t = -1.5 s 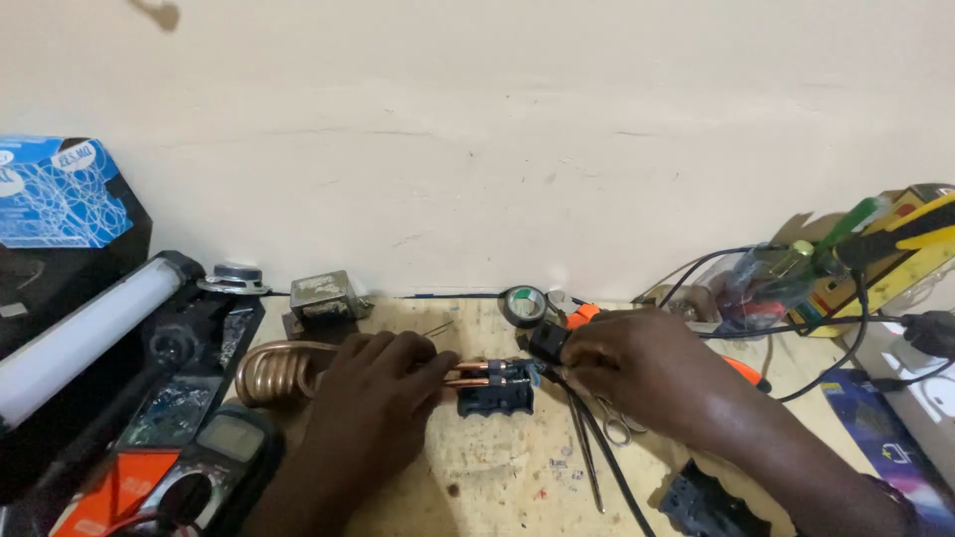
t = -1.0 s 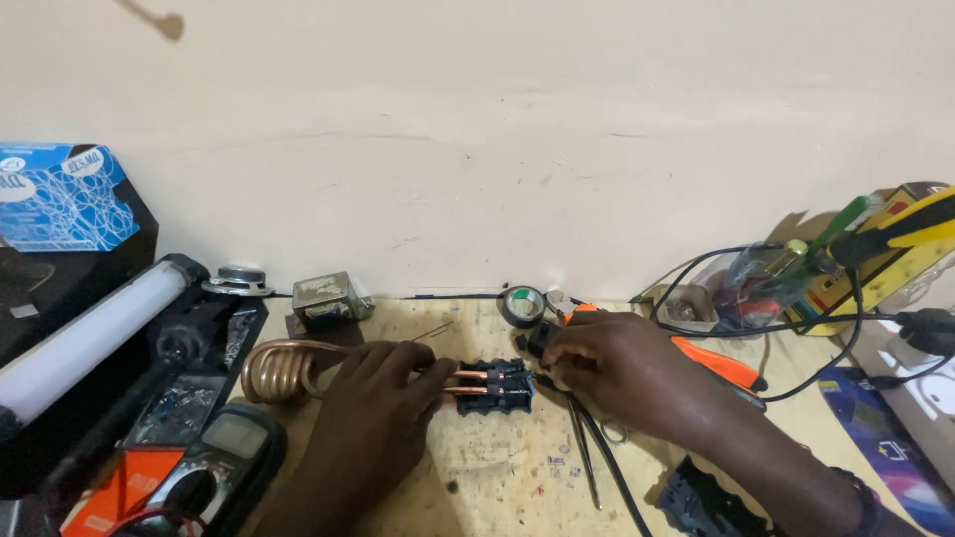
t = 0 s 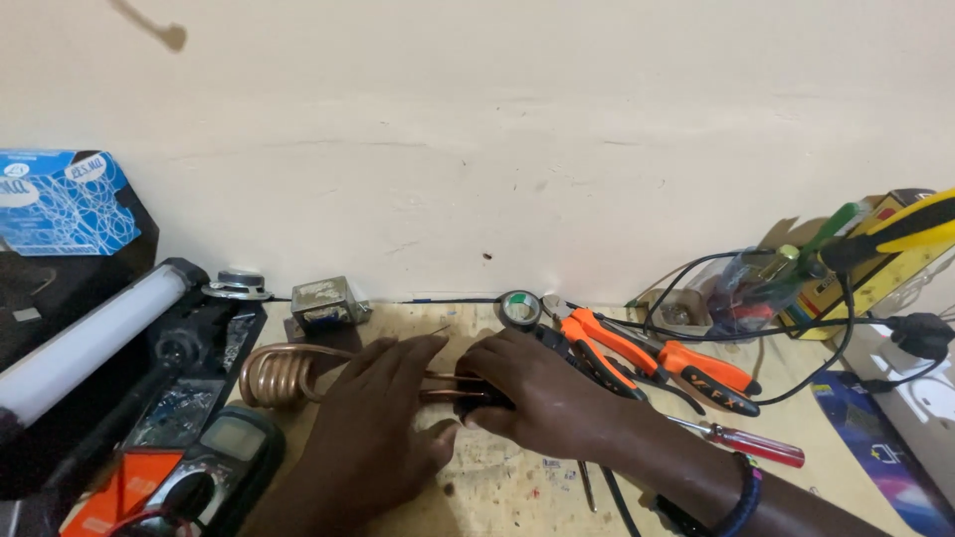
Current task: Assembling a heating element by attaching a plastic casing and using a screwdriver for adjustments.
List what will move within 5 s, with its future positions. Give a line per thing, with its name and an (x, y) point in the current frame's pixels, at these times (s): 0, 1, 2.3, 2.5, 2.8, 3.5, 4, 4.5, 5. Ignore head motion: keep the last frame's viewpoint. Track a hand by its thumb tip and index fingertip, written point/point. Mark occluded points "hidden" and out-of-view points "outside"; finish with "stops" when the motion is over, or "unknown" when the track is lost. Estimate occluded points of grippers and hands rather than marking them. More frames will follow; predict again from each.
copper coil heating element with black cord: (298, 374) (309, 325) (290, 312) (292, 314) (295, 313) (294, 310) (307, 298) (303, 297) (298, 286)
black plastic casing base half: (477, 400) (498, 364) (499, 342) (500, 342) (501, 342) (498, 346) (509, 378) (510, 380) (509, 388)
left hand: (448, 432)/(441, 339) (428, 328)/(434, 317) (409, 306)/(420, 295) (414, 311)/(424, 295) (422, 316)/(429, 303) (428, 318)/(426, 305) (445, 325)/(450, 302) (482, 375)/(472, 332) (489, 363)/(493, 327)
right hand: (464, 419)/(462, 383) (478, 392)/(470, 325) (498, 380)/(501, 302) (504, 381)/(501, 300) (507, 381)/(497, 304) (504, 393)/(493, 307) (492, 365)/(493, 350) (493, 368)/(501, 348) (486, 368)/(505, 349)

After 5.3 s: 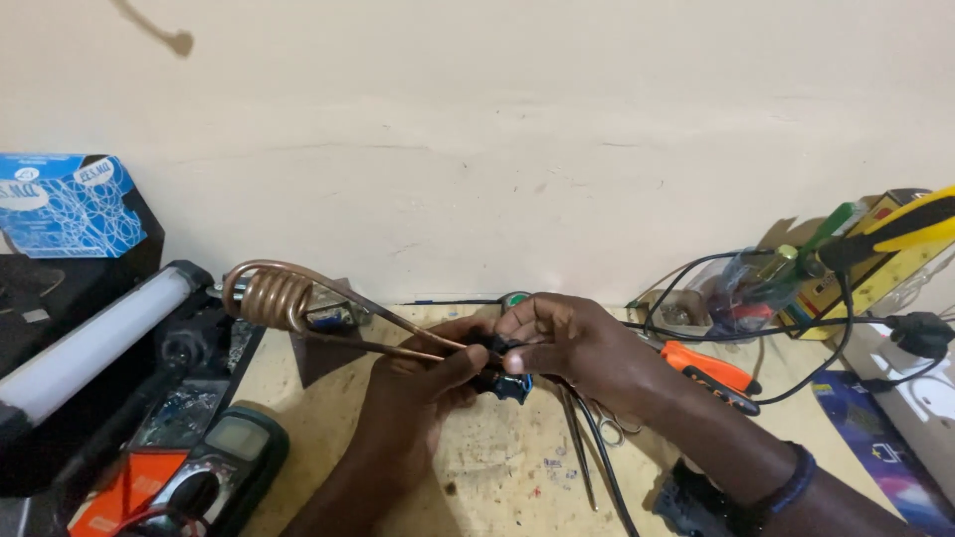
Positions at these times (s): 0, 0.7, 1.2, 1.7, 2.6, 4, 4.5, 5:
copper coil heating element with black cord: (298, 301) (294, 301) (281, 307) (272, 313) (270, 316) stops
black plastic casing base half: (503, 374) (513, 363) (501, 367) (489, 355) (485, 355) (475, 349) stops
left hand: (480, 353)/(481, 326) (505, 372)/(495, 320) (480, 358)/(476, 322) (467, 346)/(460, 314) (461, 343)/(453, 313) (455, 342)/(444, 314) stops
right hand: (503, 360)/(498, 339) (495, 367)/(515, 346) (530, 313)/(531, 328) (528, 343)/(536, 349) (535, 354)/(516, 344) (491, 365)/(510, 349) (512, 351)/(498, 335) (495, 360)/(506, 342)

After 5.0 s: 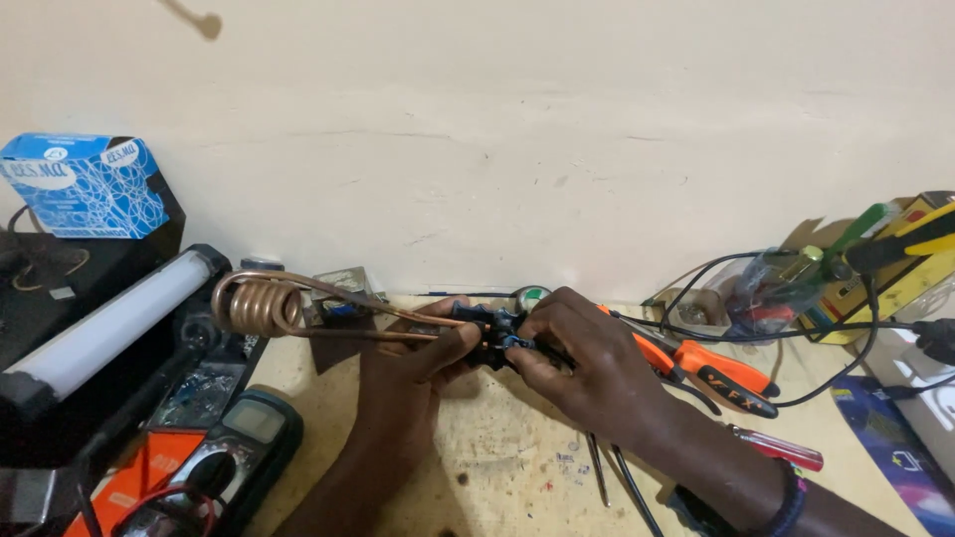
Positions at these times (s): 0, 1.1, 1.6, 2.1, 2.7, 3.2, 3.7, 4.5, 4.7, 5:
left hand: (470, 328)/(457, 300) (473, 334)/(461, 308) (477, 334)/(469, 307) (471, 329)/(460, 305) (473, 328)/(463, 300) (489, 339)/(477, 308) (470, 329)/(459, 299) (464, 325)/(453, 293) stops
right hand: (512, 353)/(524, 335) (509, 351)/(504, 312) (512, 352)/(508, 329) (523, 349)/(504, 333) (506, 350)/(499, 343) (507, 358)/(522, 352) (537, 349)/(526, 337) (535, 338)/(544, 339) (538, 341)/(549, 339) (543, 336)/(550, 334)

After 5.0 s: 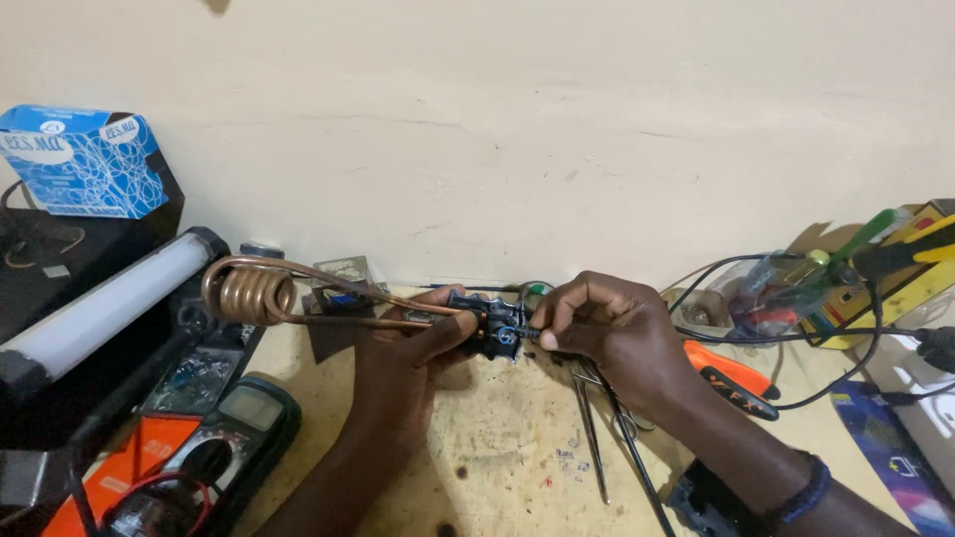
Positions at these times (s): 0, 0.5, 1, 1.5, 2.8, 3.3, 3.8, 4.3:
left hand: (466, 316)/(455, 284) (462, 310)/(452, 281) (468, 318)/(457, 286) (472, 320)/(460, 289) (483, 326)/(475, 297) (480, 325)/(470, 295) (473, 318)/(463, 287) (468, 316)/(455, 283)
right hand: (547, 331)/(556, 329) (554, 348)/(540, 311) (536, 339)/(531, 329) (540, 340)/(535, 343) (523, 350)/(523, 318) (515, 348)/(521, 318) (548, 324)/(529, 294) (611, 301)/(584, 292)

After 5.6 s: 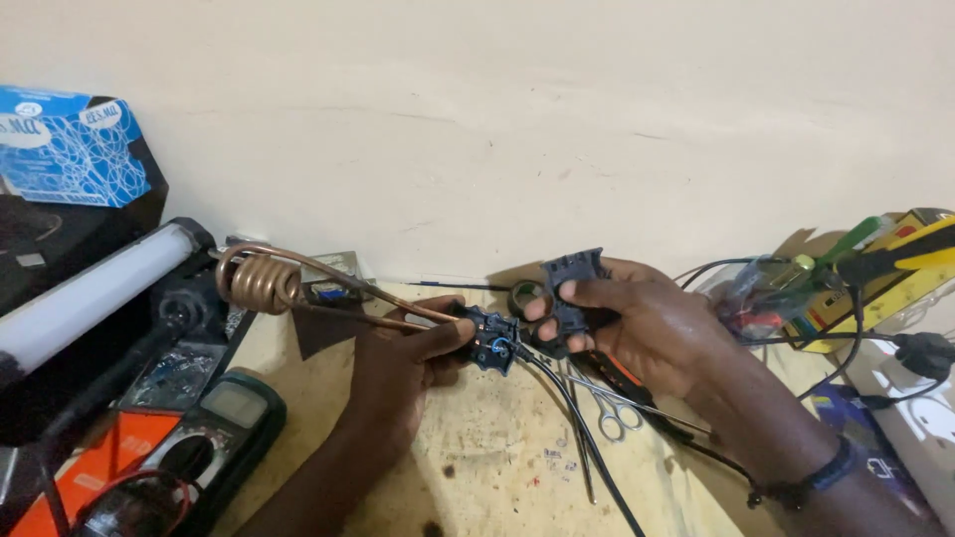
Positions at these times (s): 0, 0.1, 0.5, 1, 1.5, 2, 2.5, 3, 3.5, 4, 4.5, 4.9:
black plastic casing base half: (491, 340) (490, 341) (489, 343) (492, 343) (492, 357) (492, 353) (493, 348) (493, 343) (493, 344) (492, 353) (476, 353) (479, 353)
black plastic casing cover half: (579, 291) (566, 293) (533, 292) (509, 294) (479, 328) (490, 334) (489, 334) (512, 309) (525, 294) (499, 319) (486, 336) (505, 336)
left hand: (470, 323)/(463, 299) (471, 324)/(464, 299) (477, 324)/(462, 302) (477, 325)/(468, 307) (469, 326)/(469, 307) (467, 320)/(474, 308) (468, 319)/(470, 306) (480, 325)/(461, 305) (480, 326)/(461, 307) (485, 325)/(466, 305) (457, 315)/(459, 305) (447, 308)/(461, 302)
right hand: (565, 291)/(544, 301) (554, 294)/(534, 288) (541, 318)/(506, 302) (528, 329)/(510, 265) (500, 374)/(486, 301) (492, 375)/(488, 302) (494, 378)/(489, 317) (514, 359)/(514, 296) (535, 328)/(529, 277) (508, 373)/(494, 293) (500, 382)/(479, 302) (500, 376)/(482, 299)

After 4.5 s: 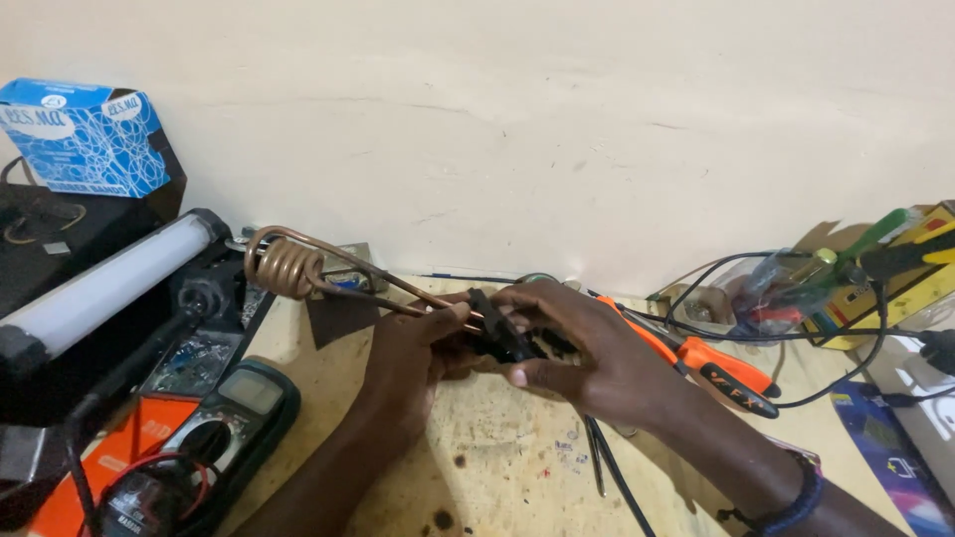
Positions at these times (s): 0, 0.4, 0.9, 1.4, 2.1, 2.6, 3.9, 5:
copper coil heating element with black cord: (309, 268) (311, 271) (312, 270) (314, 270) (310, 273) (306, 272) (292, 257) (306, 249)
black plastic casing cover half: (498, 325) (507, 326) (515, 309) (504, 331) (506, 337) (515, 330) (489, 327) (497, 333)
left hand: (468, 307)/(470, 298) (458, 300)/(472, 295) (466, 304)/(475, 301) (464, 303)/(478, 302) (491, 316)/(480, 300) (489, 317)/(482, 293) (481, 312)/(460, 303) (493, 320)/(476, 312)
right hand: (511, 374)/(490, 294) (511, 368)/(493, 291) (520, 359)/(516, 277) (509, 380)/(501, 310) (504, 384)/(498, 334) (528, 334)/(516, 324) (646, 279)/(625, 289) (703, 259)/(701, 290)

